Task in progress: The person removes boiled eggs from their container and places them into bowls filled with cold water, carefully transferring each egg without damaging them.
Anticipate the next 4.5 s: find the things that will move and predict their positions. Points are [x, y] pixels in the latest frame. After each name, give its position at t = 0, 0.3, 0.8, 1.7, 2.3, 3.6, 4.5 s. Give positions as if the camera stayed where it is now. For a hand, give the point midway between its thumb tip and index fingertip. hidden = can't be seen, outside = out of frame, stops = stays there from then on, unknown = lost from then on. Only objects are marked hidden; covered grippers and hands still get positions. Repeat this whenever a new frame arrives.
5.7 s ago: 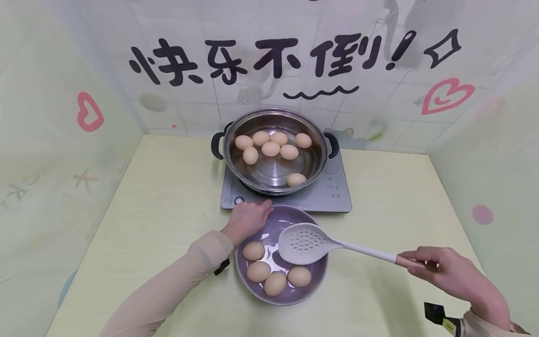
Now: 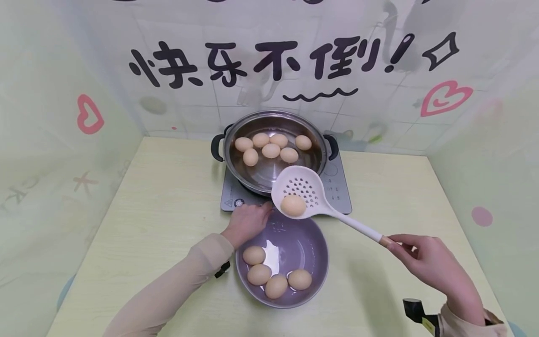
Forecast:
white slotted spoon: [328, 210] [337, 226] [347, 235] [345, 237] [345, 236] [329, 151] [319, 166]
brown egg: [293, 205] [304, 222] [315, 233] [310, 257] [293, 242] stops
brown egg: [289, 154] [289, 154] [289, 154] [289, 154] [289, 154] [289, 154] [285, 169]
right hand: [377, 243] [388, 263] [398, 271] [397, 267] [396, 266] [361, 188] [352, 196]

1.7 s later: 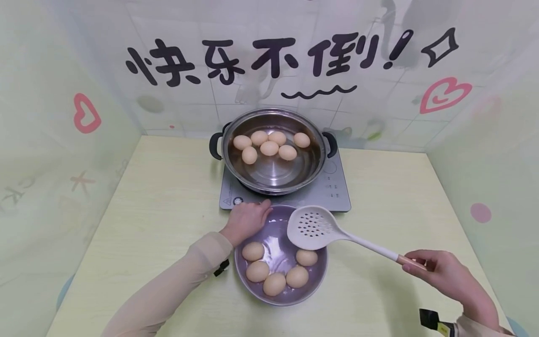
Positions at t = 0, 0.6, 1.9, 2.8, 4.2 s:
white slotted spoon: [344, 235] [343, 234] [327, 149] [318, 164] [300, 179]
brown egg: [307, 256] [289, 241] stops
brown egg: [287, 153] [287, 153] [287, 153] [283, 167] [269, 183]
right hand: [395, 264] [394, 264] [359, 186] [350, 193] [339, 206]

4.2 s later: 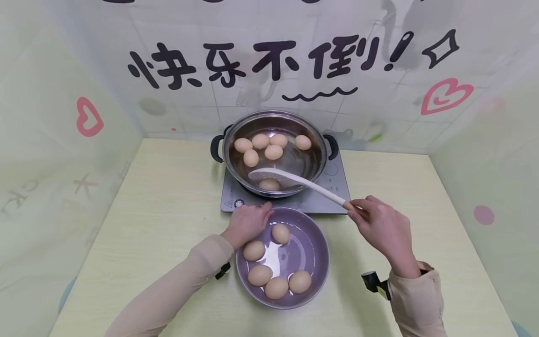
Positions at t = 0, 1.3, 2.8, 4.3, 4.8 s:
white slotted spoon: [302, 181] [298, 183] [333, 225] [343, 243] [344, 240]
brown egg: [269, 185] [260, 178] [294, 214] [301, 265] [276, 250]
right hand: [341, 208] [333, 214] [386, 263] [396, 273] [399, 271]

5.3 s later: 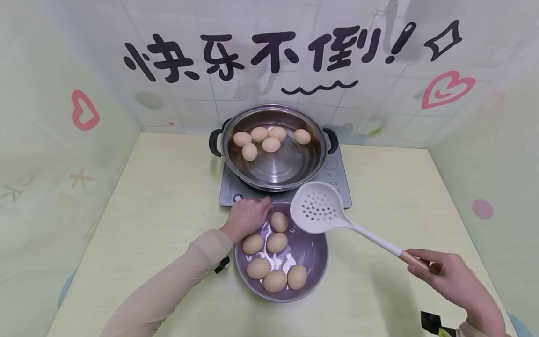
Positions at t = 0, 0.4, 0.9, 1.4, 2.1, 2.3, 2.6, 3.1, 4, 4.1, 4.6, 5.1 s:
white slotted spoon: [349, 224] [349, 193] [332, 156] [322, 144] [316, 146] [313, 149] [306, 155] [299, 164] [290, 170] [289, 171] [288, 171] [290, 176]
brown egg: [271, 144] [271, 144] [271, 144] [271, 144] [272, 145] [268, 148] [261, 155] [246, 166] [254, 173] [255, 174] [258, 175] [263, 175]
right hand: [397, 261] [391, 232] [367, 197] [352, 182] [343, 180] [341, 182] [339, 187] [334, 194] [325, 198] [325, 199] [325, 201] [326, 205]

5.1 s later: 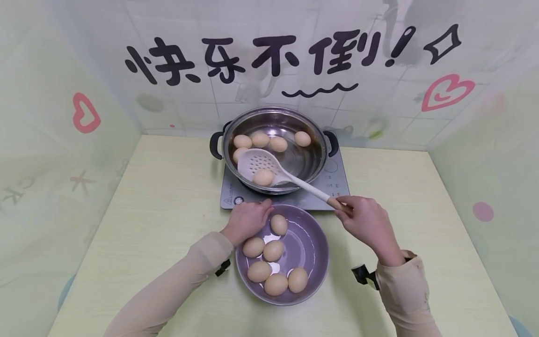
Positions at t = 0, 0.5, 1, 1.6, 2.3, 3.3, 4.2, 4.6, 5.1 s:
white slotted spoon: [291, 178] [293, 178] [297, 179] [311, 189] [337, 213] [342, 236] [336, 238] [337, 236] [342, 219]
brown egg: [264, 177] [266, 177] [270, 171] [281, 181] [308, 207] [311, 239] [306, 262] stops
right hand: [327, 207] [332, 210] [336, 212] [354, 222] [387, 251] [394, 266] [390, 262] [395, 261] [394, 252]

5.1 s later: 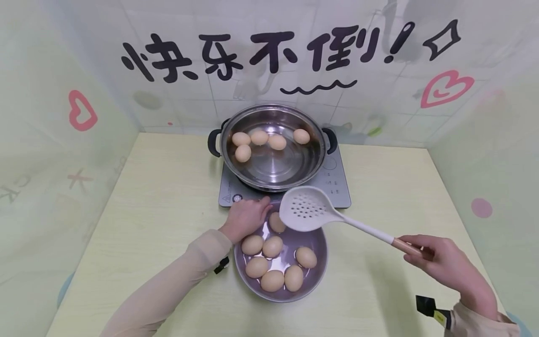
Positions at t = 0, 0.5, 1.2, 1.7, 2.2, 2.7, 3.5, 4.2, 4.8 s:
white slotted spoon: [340, 216] [337, 173] [322, 140] [316, 146] [305, 155] [297, 168] [292, 176] [284, 174] [286, 174]
brown egg: [277, 142] [277, 142] [277, 142] [274, 145] [261, 157] [251, 170] [255, 176] [254, 172] [259, 173]
right hand: [392, 250] [376, 214] [349, 182] [343, 183] [337, 191] [332, 200] [327, 207] stops

